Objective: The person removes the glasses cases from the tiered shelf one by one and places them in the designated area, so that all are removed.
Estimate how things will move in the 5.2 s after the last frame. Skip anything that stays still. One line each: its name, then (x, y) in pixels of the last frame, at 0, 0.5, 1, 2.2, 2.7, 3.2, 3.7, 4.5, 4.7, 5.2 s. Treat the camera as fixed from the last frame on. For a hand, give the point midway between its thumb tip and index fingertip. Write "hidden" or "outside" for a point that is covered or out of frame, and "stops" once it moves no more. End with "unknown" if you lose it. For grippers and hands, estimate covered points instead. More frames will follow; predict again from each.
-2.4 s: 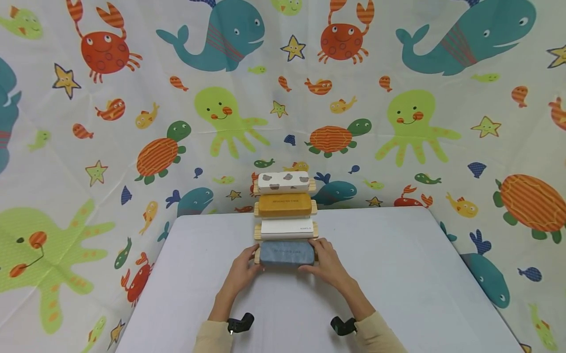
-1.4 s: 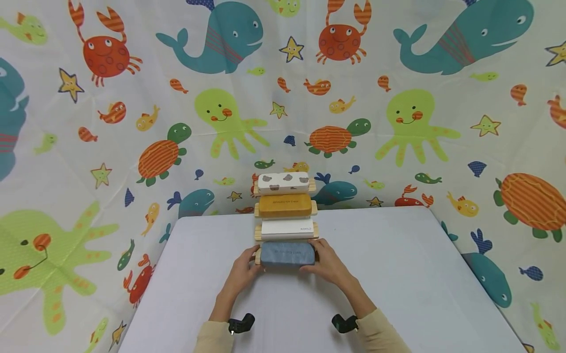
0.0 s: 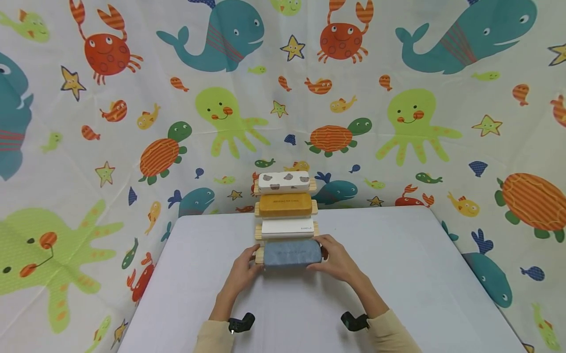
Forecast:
blue-gray glasses case: (293, 252) (302, 244) (317, 230) (352, 216) (356, 222) (357, 229) stops
right hand: (304, 253) (314, 245) (331, 231) (364, 220) (370, 226) (370, 233) stops

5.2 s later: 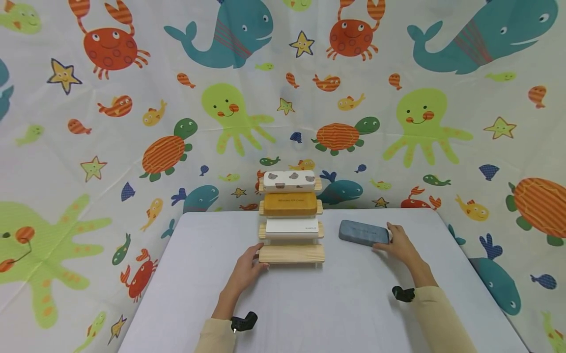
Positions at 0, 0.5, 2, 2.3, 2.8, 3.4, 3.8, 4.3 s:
right hand: (377, 235) (374, 225) (356, 218) (350, 218) (341, 220) (329, 223) (320, 224) (312, 227)

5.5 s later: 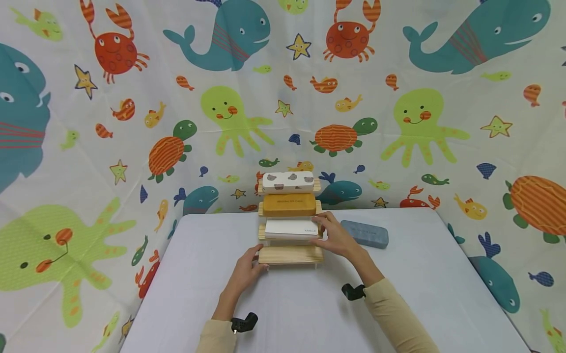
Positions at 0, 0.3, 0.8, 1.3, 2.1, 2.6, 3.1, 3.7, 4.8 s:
plain white glasses case: (292, 229) (292, 230) (291, 230) (291, 229) (292, 230) (292, 232) (295, 232) (298, 231) (316, 231)
right hand: (305, 232) (305, 232) (302, 232) (301, 231) (300, 232) (302, 233) (305, 233) (308, 233) (325, 234)

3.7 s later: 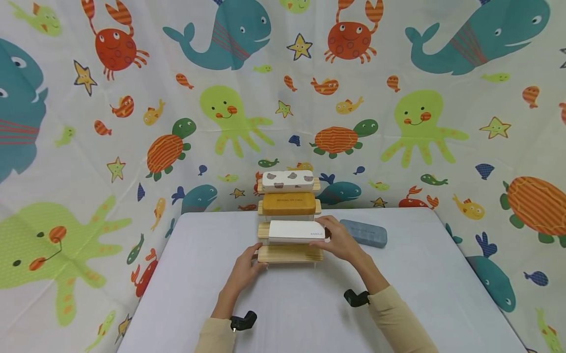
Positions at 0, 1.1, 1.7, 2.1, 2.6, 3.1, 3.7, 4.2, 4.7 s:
plain white glasses case: (297, 231) (315, 232) (331, 235) (342, 236) (354, 243) (359, 248) (361, 250) stops
right hand: (307, 233) (325, 235) (340, 238) (352, 241) (363, 249) (369, 253) (372, 255) stops

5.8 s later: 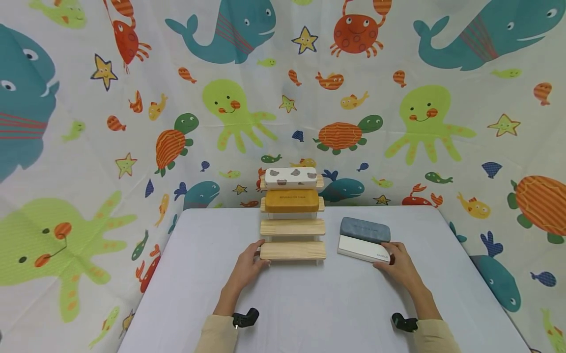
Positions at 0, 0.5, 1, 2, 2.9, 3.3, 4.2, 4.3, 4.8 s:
right hand: (375, 255) (375, 255) (374, 257) (374, 245) (360, 232) (349, 229) (334, 219) (333, 218) (325, 212)

